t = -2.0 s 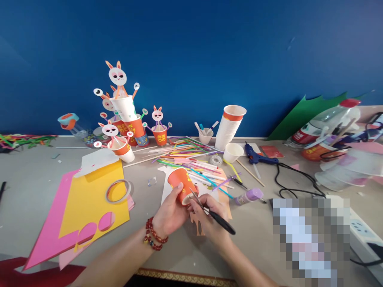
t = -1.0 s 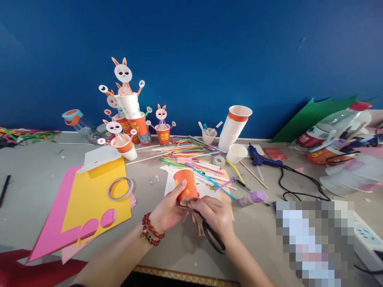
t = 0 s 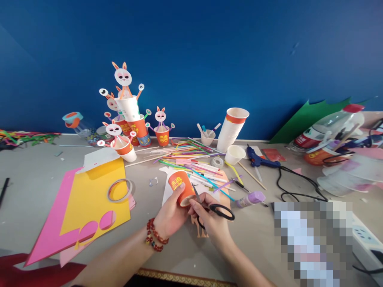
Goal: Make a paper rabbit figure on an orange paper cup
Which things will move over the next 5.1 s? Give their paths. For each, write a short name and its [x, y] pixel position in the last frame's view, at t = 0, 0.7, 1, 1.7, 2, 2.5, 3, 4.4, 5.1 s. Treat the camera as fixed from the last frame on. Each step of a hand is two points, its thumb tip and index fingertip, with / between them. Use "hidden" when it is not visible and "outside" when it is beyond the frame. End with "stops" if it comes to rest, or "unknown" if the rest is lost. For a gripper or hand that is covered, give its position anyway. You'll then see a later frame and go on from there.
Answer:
orange paper cup: [182, 188] [181, 188] [183, 189] [183, 189] [183, 189] [184, 191] [183, 189] [181, 190] [190, 198]
black-handled scissors: [206, 208] [206, 207] [207, 213] [207, 215] [203, 220] [206, 217] [202, 221] [224, 220] [223, 220]
left hand: [186, 182]/[191, 197] [182, 182]/[193, 200] [185, 182]/[192, 194] [185, 183]/[192, 193] [187, 184]/[191, 192] [186, 182]/[191, 195] [187, 185]/[190, 191] [174, 183]/[190, 183] [182, 187]/[197, 188]
right hand: [191, 199]/[194, 208] [193, 197]/[197, 207] [191, 203]/[196, 213] [192, 205]/[194, 214] [191, 206]/[188, 211] [192, 205]/[192, 212] [192, 206]/[191, 215] [206, 212]/[209, 219] [204, 210]/[200, 208]

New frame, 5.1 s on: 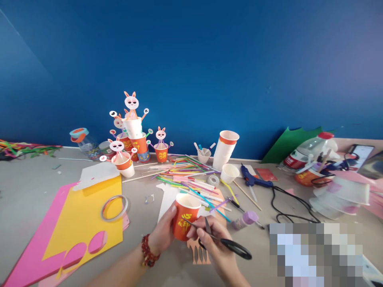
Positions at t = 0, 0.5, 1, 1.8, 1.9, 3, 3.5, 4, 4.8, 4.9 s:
orange paper cup: [186, 217] [182, 214] [188, 228] [182, 215] [182, 212] [180, 207] [175, 200] [178, 206] [178, 205] [176, 201]
black-handled scissors: [217, 240] [228, 237] [228, 231] [213, 234] [212, 238] [210, 241] [210, 234] [209, 243] [209, 242] [211, 233]
left hand: [178, 205]/[193, 206] [175, 202]/[190, 204] [179, 204]/[198, 213] [178, 211]/[180, 212] [177, 210]/[179, 211] [177, 211]/[179, 213] [176, 214]/[182, 211] [179, 210]/[180, 213] stops
right hand: [199, 230]/[195, 228] [211, 224]/[207, 223] [212, 219]/[208, 216] [197, 224]/[193, 224] [195, 225]/[190, 222] [193, 227]/[185, 217] [195, 220]/[187, 215] [192, 227]/[187, 216] [193, 225]/[187, 216] [193, 221]/[187, 214]

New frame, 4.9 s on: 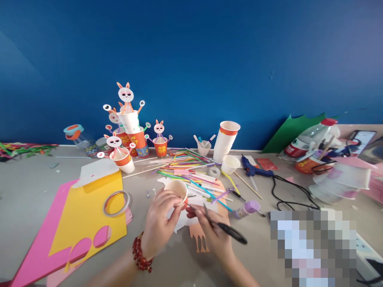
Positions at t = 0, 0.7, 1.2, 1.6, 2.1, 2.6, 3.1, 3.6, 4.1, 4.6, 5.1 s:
orange paper cup: [178, 195] [185, 199] [185, 200] [184, 199] [176, 193] [182, 201] [176, 193] [176, 192] [182, 200] [182, 196] [176, 192]
black-handled scissors: [214, 223] [215, 225] [216, 226] [216, 226] [213, 217] [213, 229] [213, 214] [213, 215] [214, 225] [214, 219] [210, 211]
right hand: [196, 212]/[190, 206] [198, 214]/[191, 209] [199, 214]/[192, 207] [198, 214]/[190, 208] [200, 207]/[190, 206] [196, 217]/[189, 208] [199, 205]/[190, 205] [200, 206]/[191, 205] [197, 214]/[191, 206] [199, 209]/[190, 205] [200, 202]/[190, 207]

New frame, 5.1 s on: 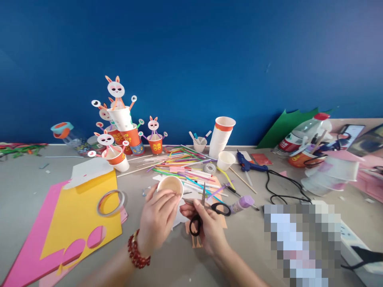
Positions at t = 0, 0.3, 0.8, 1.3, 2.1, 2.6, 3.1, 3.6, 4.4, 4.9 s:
orange paper cup: [171, 190] [177, 201] [172, 192] [170, 190] [168, 182] [165, 180] [164, 182] [171, 190] [164, 183] [179, 181]
black-handled scissors: [205, 207] [206, 224] [206, 210] [205, 208] [203, 203] [201, 197] [202, 199] [200, 213] [195, 220] [201, 207]
left hand: [175, 202]/[183, 199] [176, 200]/[178, 203] [175, 201]/[181, 200] [174, 202]/[182, 199] [173, 196]/[181, 193] [170, 193]/[177, 192] [170, 194]/[177, 191] [169, 192]/[173, 189] [169, 195]/[176, 191] [170, 193]/[171, 190]
right hand: [195, 199]/[185, 205] [189, 212]/[182, 206] [193, 202]/[185, 204] [194, 200]/[185, 205] [193, 193]/[183, 198] [190, 189]/[180, 197] [190, 190]/[180, 196] [185, 201]/[177, 200] [183, 202]/[175, 198] [184, 198]/[178, 198]

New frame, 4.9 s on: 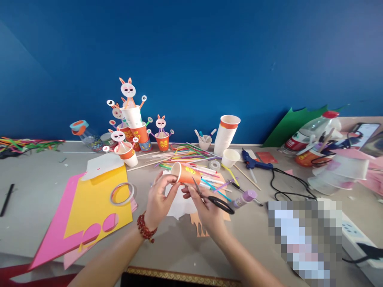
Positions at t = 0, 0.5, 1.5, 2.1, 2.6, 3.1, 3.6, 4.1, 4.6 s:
orange paper cup: [186, 175] [177, 172] [186, 179] [183, 175] [181, 175] [181, 171] [182, 173] [178, 174] [172, 178]
black-handled scissors: [206, 198] [204, 199] [196, 214] [200, 209] [199, 212] [205, 198] [202, 209] [204, 196] [206, 207]
left hand: [177, 185]/[178, 182] [175, 187]/[179, 186] [177, 186]/[175, 188] [176, 189]/[175, 188] [179, 190]/[178, 192] [179, 193]/[182, 193] [178, 187]/[179, 185] [180, 190]/[180, 186] [179, 190]/[167, 167]
right hand: [191, 189]/[184, 190] [190, 188]/[183, 186] [188, 196]/[180, 189] [185, 196]/[180, 190] [187, 195]/[183, 191] [189, 190]/[185, 191] [188, 196]/[183, 193] [190, 190]/[188, 196] [190, 195]/[185, 196]

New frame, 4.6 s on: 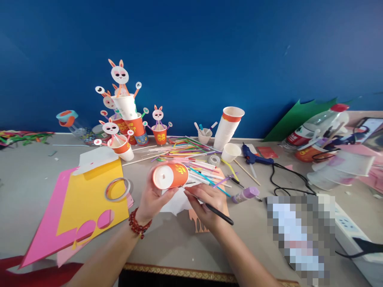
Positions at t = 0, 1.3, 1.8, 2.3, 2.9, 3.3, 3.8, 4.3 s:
orange paper cup: [171, 175] [166, 198] [173, 187] [173, 195] [169, 196] [175, 193] [168, 184] [172, 187]
black-handled scissors: [206, 205] [204, 218] [209, 202] [208, 198] [207, 204] [210, 187] [202, 198] [201, 220]
left hand: [177, 188]/[165, 163] [177, 197]/[178, 175] [178, 195]/[175, 171] [177, 188]/[178, 175] [175, 186]/[181, 174] [172, 216]/[172, 170] [171, 189]/[174, 179] [177, 185]/[178, 180]
right hand: [189, 192]/[184, 193] [187, 202]/[182, 200] [189, 195]/[186, 203] [189, 192]/[188, 200] [189, 196]/[187, 201] [195, 182]/[193, 197] [185, 197]/[185, 206] [186, 201]/[187, 207]

